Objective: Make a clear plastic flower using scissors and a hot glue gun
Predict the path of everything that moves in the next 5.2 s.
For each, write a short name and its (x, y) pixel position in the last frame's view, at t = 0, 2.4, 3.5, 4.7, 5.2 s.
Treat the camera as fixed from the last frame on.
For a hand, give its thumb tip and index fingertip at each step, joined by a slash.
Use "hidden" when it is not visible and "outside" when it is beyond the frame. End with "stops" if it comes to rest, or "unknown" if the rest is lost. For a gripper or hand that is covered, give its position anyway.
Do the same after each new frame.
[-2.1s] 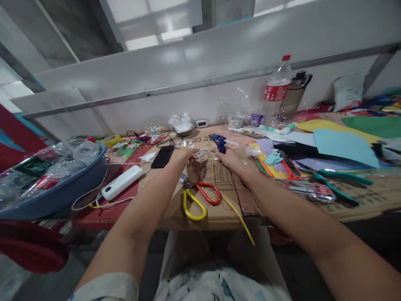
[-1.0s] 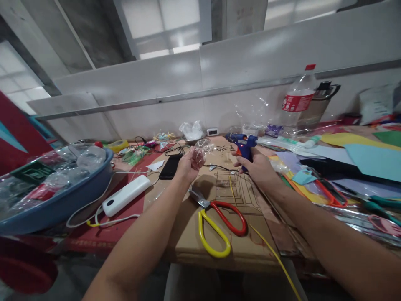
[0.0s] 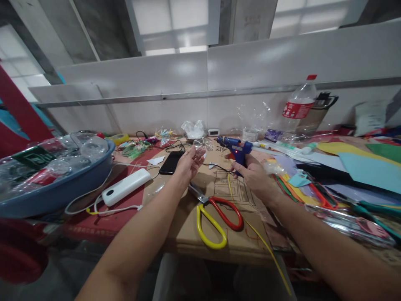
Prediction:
blue hot glue gun: (238, 148) (226, 153) (229, 155) stops
scissors with red and yellow handles: (210, 211) (210, 211) hidden (211, 169) (210, 170)
clear plastic flower piece: (199, 150) (198, 148) (198, 144) (165, 130) (169, 131)
left hand: (195, 145)/(196, 147) (196, 145)/(195, 145) (190, 139)/(192, 136) (160, 132)/(160, 127) (163, 132)/(164, 127)
right hand: (231, 161)/(229, 155) (222, 160)/(222, 158) unknown

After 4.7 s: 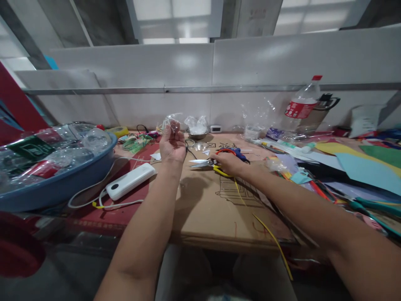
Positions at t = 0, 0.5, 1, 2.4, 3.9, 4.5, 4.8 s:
scissors with red and yellow handles: (215, 166) (213, 166) (213, 166) (249, 157) (250, 157) (243, 168) (239, 173)
clear plastic flower piece: (173, 125) (176, 126) (180, 127) (212, 141) (215, 141) (202, 132) (204, 134)
left hand: (168, 126)/(168, 121) (170, 126)/(172, 122) (174, 128)/(176, 124) (210, 139)/(210, 138) (213, 141)/(215, 137) (196, 132)/(198, 126) (202, 135)/(200, 127)
right hand: (217, 166)/(210, 161) (215, 166)/(208, 161) (218, 166)/(208, 163) (239, 155)/(238, 146) (242, 155)/(237, 149) (236, 172)/(225, 169) (231, 177)/(222, 172)

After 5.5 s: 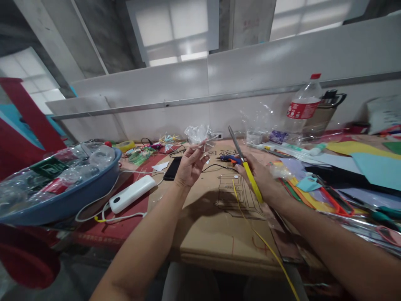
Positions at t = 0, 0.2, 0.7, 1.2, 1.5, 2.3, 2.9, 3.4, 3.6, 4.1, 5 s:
scissors with red and yellow handles: (245, 165) (244, 166) (240, 167) (238, 166) stops
left hand: (201, 149)/(197, 148) (202, 148)/(199, 146) (200, 148)/(202, 146) (201, 148)/(203, 146) (202, 149)/(202, 147) (202, 148)/(203, 147) (212, 154)/(207, 151) (207, 150)/(206, 147) (210, 152)/(208, 149) stops
right hand: (236, 164)/(234, 157) (236, 166)/(233, 157) (235, 169)/(232, 158) (236, 170)/(233, 161) (239, 170)/(234, 160) stops

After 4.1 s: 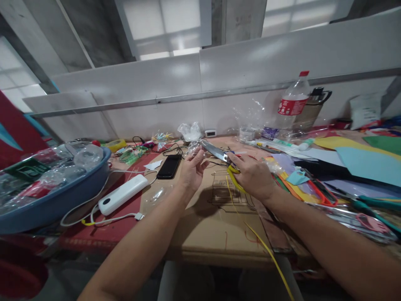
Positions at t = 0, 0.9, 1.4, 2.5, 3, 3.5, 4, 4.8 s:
scissors with red and yellow handles: (229, 162) (228, 163) (228, 163) (229, 163) (229, 163) (228, 175) (208, 201) (207, 205)
clear plastic flower piece: (195, 149) (192, 149) (193, 149) (197, 147) (196, 147) (175, 140) (196, 147) (198, 150)
long thin yellow stem: (247, 224) (247, 224) (247, 224) (247, 224) (247, 224) (247, 224) (247, 224) (245, 234)
left hand: (204, 151)/(200, 148) (202, 149)/(198, 145) (200, 149)/(197, 146) (191, 145)/(196, 148) (192, 146)/(196, 148) (180, 140)/(177, 141) (193, 146)/(190, 145) (201, 151)/(195, 151)
right hand: (232, 168)/(227, 154) (232, 169)/(229, 156) (233, 169)/(229, 157) (232, 167)/(229, 155) (233, 167)/(229, 155) (226, 176)/(227, 169) (207, 207)/(206, 202) (237, 188)/(235, 189)

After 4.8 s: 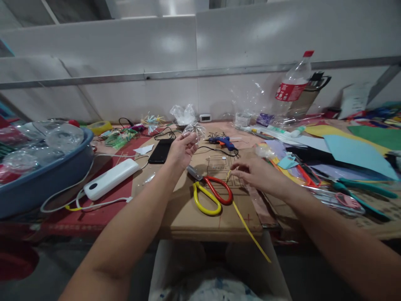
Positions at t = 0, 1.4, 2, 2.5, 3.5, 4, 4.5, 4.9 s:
blue hot glue gun: (223, 141) (223, 141) (223, 141) (223, 141) (223, 141) (223, 142) (227, 135) (231, 130)
clear plastic flower piece: (193, 133) (197, 138) (197, 138) (197, 141) (191, 136) (191, 134) (192, 137) (194, 138)
long thin yellow stem: (239, 213) (242, 213) (234, 178) (234, 173) (231, 181) (237, 174) stops
left hand: (196, 134)/(190, 134) (202, 137)/(196, 136) (202, 138)/(199, 137) (202, 138)/(200, 139) (188, 134)/(188, 133) (189, 132)/(188, 131) (192, 133)/(191, 132) (195, 136)/(195, 135)
right hand: (232, 171)/(230, 173) (228, 179)/(229, 180) (217, 150)/(215, 147) (216, 157)/(214, 157) (212, 170)/(207, 168) (228, 137)/(227, 140) unknown

